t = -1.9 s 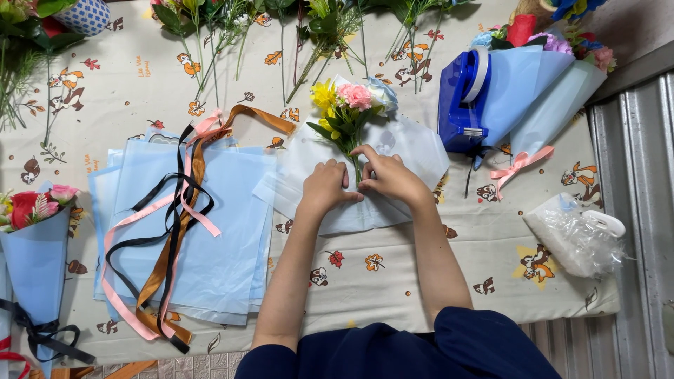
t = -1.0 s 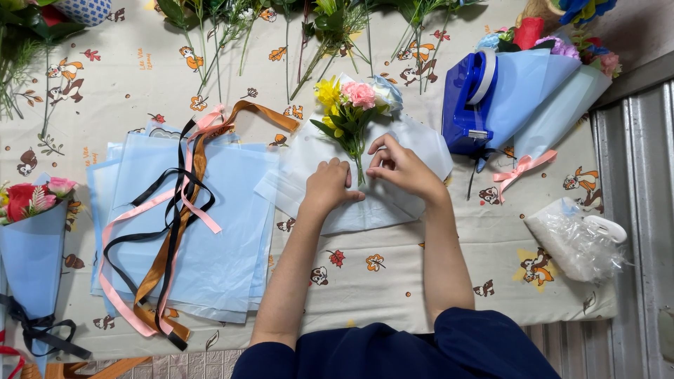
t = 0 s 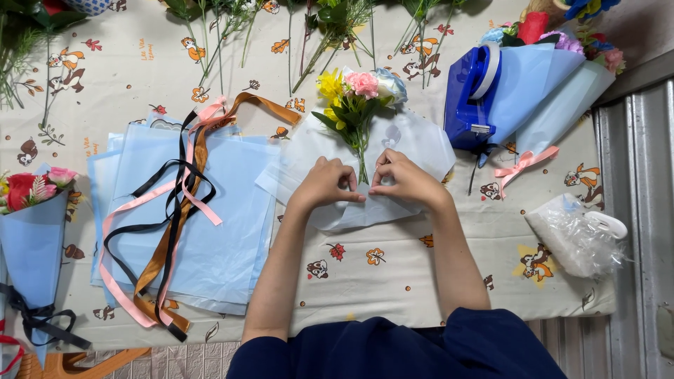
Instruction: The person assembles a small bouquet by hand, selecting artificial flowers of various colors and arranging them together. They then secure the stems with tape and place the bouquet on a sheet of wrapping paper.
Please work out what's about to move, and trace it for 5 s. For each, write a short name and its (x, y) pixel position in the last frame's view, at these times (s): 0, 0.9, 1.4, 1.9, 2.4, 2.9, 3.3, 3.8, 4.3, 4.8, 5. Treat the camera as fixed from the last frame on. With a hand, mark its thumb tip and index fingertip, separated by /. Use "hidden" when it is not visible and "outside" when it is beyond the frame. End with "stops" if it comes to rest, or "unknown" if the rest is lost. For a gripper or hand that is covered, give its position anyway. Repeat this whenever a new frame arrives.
left hand: (363, 203)/(348, 190) (358, 239)/(352, 237) (354, 237)/(353, 218) (361, 242)/(361, 216) (356, 217)/(354, 207) (359, 204)/(351, 200) (358, 204)/(354, 204) (364, 209)/(358, 203) (368, 208)/(364, 200) stops
right hand: (370, 194)/(378, 191) (384, 224)/(394, 229) (377, 239)/(372, 211) (383, 225)/(379, 220) (382, 213)/(393, 215) (379, 234)/(389, 224) (376, 207)/(377, 202) (371, 213)/(372, 208) (377, 232)/(388, 225) (389, 239)/(396, 237) (389, 249)/(395, 246)

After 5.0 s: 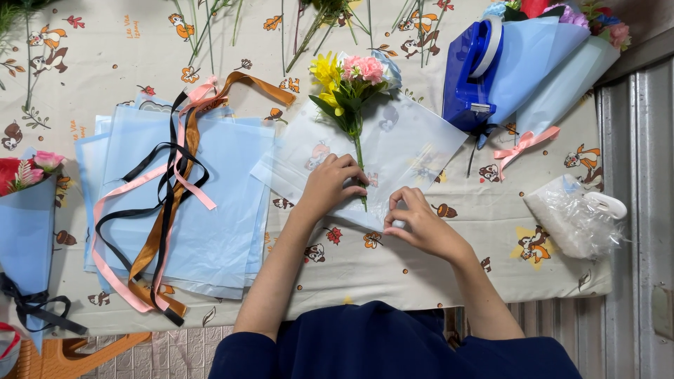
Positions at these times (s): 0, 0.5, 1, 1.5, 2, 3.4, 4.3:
left hand: (365, 193)/(362, 184) (366, 193)/(363, 184) (364, 193)/(362, 184) (356, 185)/(359, 182) (360, 188)/(361, 176) (358, 185)/(358, 174) (359, 172)/(353, 160)
right hand: (387, 233)/(393, 230) (380, 241)/(389, 238) (367, 216)/(375, 216) (367, 178)/(375, 176) (365, 178)/(375, 178) (365, 172)/(365, 167) (365, 171)/(361, 158)

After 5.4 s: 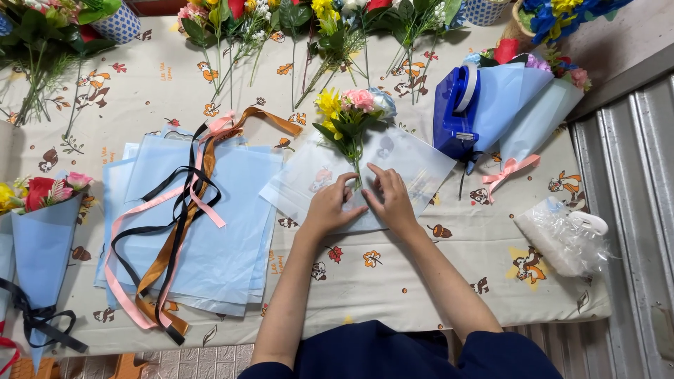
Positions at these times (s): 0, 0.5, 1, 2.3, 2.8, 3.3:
left hand: (363, 208)/(354, 178) (358, 210)/(353, 186) (356, 209)/(353, 207) stops
right hand: (364, 190)/(368, 165) (364, 187)/(357, 175) (363, 186)/(357, 182) (367, 187)/(383, 155) (369, 183)/(371, 170) (365, 183)/(369, 173)

